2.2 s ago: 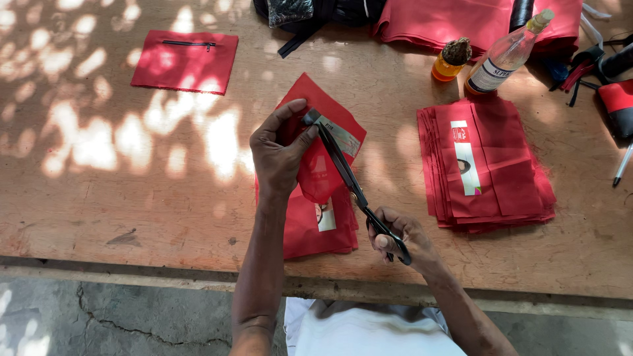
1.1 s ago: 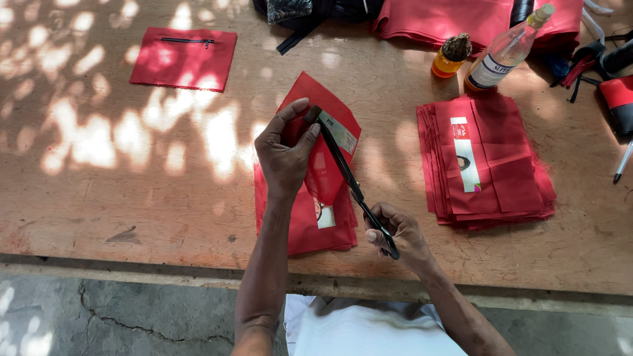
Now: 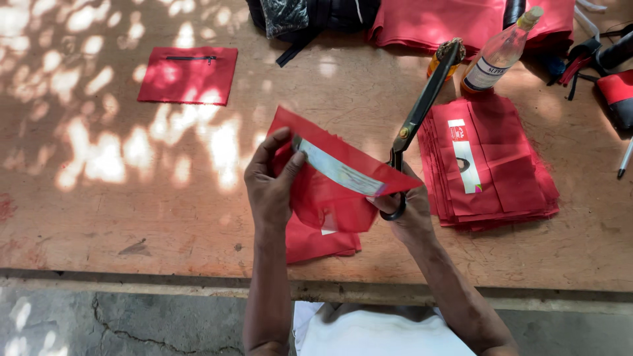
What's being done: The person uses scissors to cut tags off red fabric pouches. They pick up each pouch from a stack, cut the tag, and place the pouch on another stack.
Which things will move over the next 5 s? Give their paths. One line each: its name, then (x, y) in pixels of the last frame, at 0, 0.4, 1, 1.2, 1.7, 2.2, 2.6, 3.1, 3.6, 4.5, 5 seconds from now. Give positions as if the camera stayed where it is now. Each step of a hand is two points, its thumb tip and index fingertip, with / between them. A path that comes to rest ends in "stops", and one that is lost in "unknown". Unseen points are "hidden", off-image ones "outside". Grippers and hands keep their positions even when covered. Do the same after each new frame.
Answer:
large black scissors: (405, 133) (353, 167) (397, 125) (390, 124) (434, 130) (366, 197) (369, 201) (370, 193) (371, 193) (345, 204) (344, 200)
red pouch with pale green tag: (336, 178) (352, 232) (352, 205) (364, 210) (340, 193) (316, 147) (317, 152) (321, 146) (324, 155) (302, 131) (304, 127)
left hand: (301, 155)/(287, 129) (333, 188)/(337, 169) (328, 185)/(331, 169) (351, 189)/(348, 182) (307, 165)/(310, 151) (302, 144)/(294, 117) (306, 145)/(301, 121) (307, 146)/(306, 123) (307, 148)/(307, 124) (299, 140)/(285, 118) (303, 135)/(286, 114)
right hand: (372, 196)/(380, 176) (366, 231)/(369, 210) (384, 180)/(397, 174) (381, 180)/(394, 173) (419, 190)/(430, 185) (382, 247)/(391, 237) (383, 246)/(395, 236) (387, 239)/(401, 228) (389, 234)/(407, 225) (360, 244)/(363, 242) (352, 243)/(359, 238)

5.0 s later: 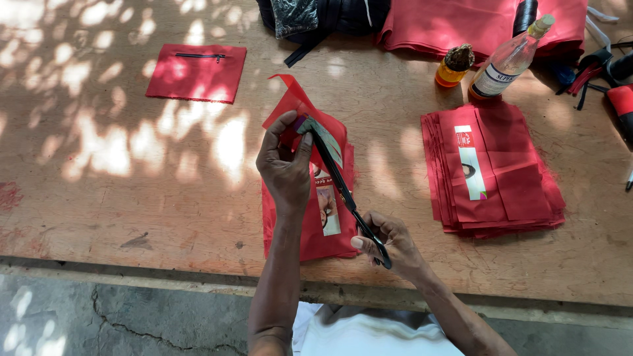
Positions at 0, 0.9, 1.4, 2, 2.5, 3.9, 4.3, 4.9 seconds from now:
large black scissors: (349, 201) (345, 201) (353, 196) (367, 192) (355, 187) (357, 184) (355, 183) (352, 185)
red pouch with pale green tag: (312, 127) (310, 125) (288, 95) (348, 102) (339, 113) (492, 156) (497, 154) (501, 161)
thick stack of red pouches: (491, 170) (491, 170) (491, 170) (491, 170) (491, 170) (491, 170) (491, 170) (504, 171)
left hand: (310, 135)/(294, 113) (309, 135)/(293, 114) (308, 114)/(286, 88) (303, 101)/(321, 92) (321, 144)/(295, 91) (468, 167)/(480, 145) (465, 125)/(446, 99) (466, 143)/(442, 113)
right hand: (356, 244)/(364, 240) (346, 238)/(358, 240) (350, 229)/(368, 230) (377, 228)/(381, 230) (369, 214)/(370, 224) (369, 215)/(372, 223) (367, 214)/(365, 219) (368, 220)/(367, 225)

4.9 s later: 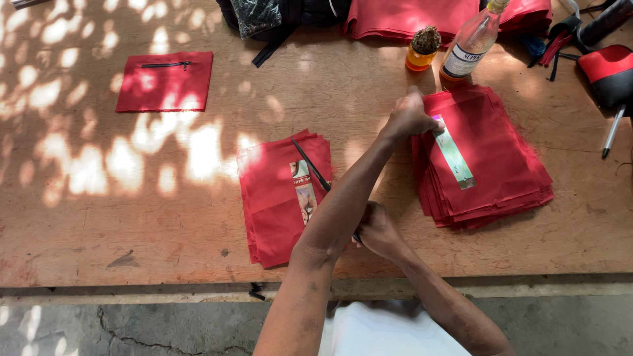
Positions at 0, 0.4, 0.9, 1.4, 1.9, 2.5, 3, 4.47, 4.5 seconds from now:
large black scissors: (327, 187) (334, 199) (328, 191) (334, 188) (338, 184) (336, 186) (333, 191) (356, 195) (356, 194)
red pouch with pale green tag: (478, 146) (437, 145) (409, 140) (394, 144) stops
red pouch with portrait tag: (283, 196) (283, 196) (283, 196) (283, 196) (275, 204) (263, 202) (257, 202) (236, 165) (236, 165)
thick stack of red pouches: (480, 157) (438, 155) (412, 151) (401, 152) stops
left hand: (443, 129)/(416, 101) (400, 126)/(381, 101) (372, 121)/(357, 104) (296, 149)/(296, 141) (292, 154)/(290, 153) (289, 161)/(284, 157) (279, 188)/(285, 183) (295, 145)/(295, 122) (295, 146)/(296, 122)
right hand: (347, 220)/(346, 226) (327, 219)/(345, 224) (328, 218)/(343, 223) (331, 211)/(340, 217) (341, 211)/(348, 217) (337, 210)/(344, 216) (340, 216)/(352, 223) (374, 239)/(387, 229) (374, 239)/(387, 229)

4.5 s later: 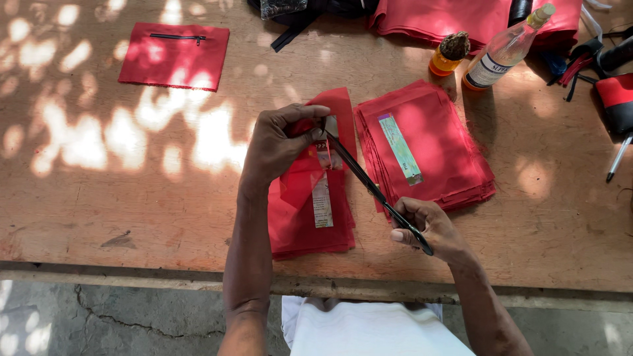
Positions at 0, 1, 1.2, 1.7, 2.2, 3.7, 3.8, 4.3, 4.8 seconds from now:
large black scissors: (375, 191) (381, 185) (382, 186) (365, 191) (363, 188) (396, 159) (410, 147) (397, 146) (447, 148)
red pouch with portrait tag: hidden hidden hidden hidden (330, 145) hidden hidden (371, 220) hidden
left hand: (322, 134)/(327, 110) (321, 136)/(329, 113) (322, 135)/(330, 113) (323, 121)/(312, 92) (327, 120)/(315, 93) (283, 123)/(263, 92) (297, 136)/(281, 107) (348, 165)/(342, 143) (326, 138)/(331, 124)
right hand: (391, 237)/(402, 228) (402, 232)/(412, 221) (400, 231)/(412, 223) (389, 237)/(382, 231) (374, 230)/(378, 225) (386, 231)/(374, 186) (386, 212)/(381, 165) (382, 223)/(373, 172) (418, 204)/(433, 195)

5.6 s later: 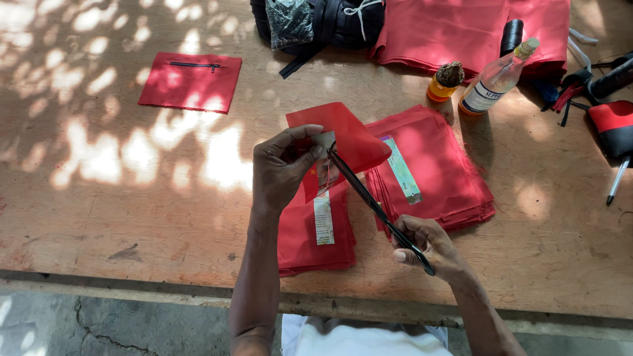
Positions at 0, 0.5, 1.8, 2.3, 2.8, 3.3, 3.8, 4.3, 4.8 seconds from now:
large black scissors: (377, 209) (382, 207) (355, 210) (352, 204) (350, 204) (350, 206) (353, 217) (350, 210) (356, 209)
red pouch with portrait tag: (335, 147) (340, 151) (318, 119) (314, 113) (316, 115) (316, 113) (368, 77) (351, 118) (319, 155)
left hand: (320, 150)/(318, 128) (325, 156)/(326, 134) (318, 144)/(307, 122) (320, 139)/(307, 118) (319, 140)/(307, 119) (322, 141)/(311, 120) (382, 124)/(375, 90) (443, 109)/(444, 52) (352, 120)/(344, 115)
right hand: (394, 258)/(404, 247) (400, 254)/(412, 242) (378, 258)/(370, 252) (359, 250)/(366, 245) (356, 251)/(365, 247) (353, 250)/(363, 248) (352, 239)/(351, 240) (364, 251)/(345, 250) (367, 249)/(351, 250)

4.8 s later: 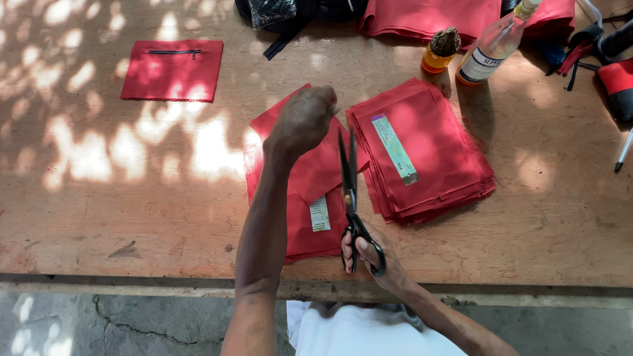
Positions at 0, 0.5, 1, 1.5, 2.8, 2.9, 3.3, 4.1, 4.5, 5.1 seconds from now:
large black scissors: (350, 200) (372, 191) (353, 197) (326, 198) stops
red pouch with portrait tag: (310, 146) (303, 141) (301, 125) (428, 160) (359, 170) (357, 171) (351, 174) (449, 106) (418, 138) (423, 150)
left hand: (340, 107)/(332, 102) (354, 165)/(350, 158) (311, 124)/(305, 111) (422, 128)/(442, 104) (356, 132)/(372, 123) (363, 136)/(379, 129) (379, 157)/(387, 152) (411, 93)/(414, 87) (392, 139)/(390, 132) (393, 145)/(369, 154)
right hand: (362, 241)/(347, 242) (378, 232)/(364, 233) (358, 230)/(355, 237) (330, 234)/(341, 237) (331, 235)/(346, 239) (330, 236)/(347, 240) (329, 238)/(346, 241) (329, 240)/(344, 241) (328, 240)/(345, 245) (330, 237)/(343, 240)

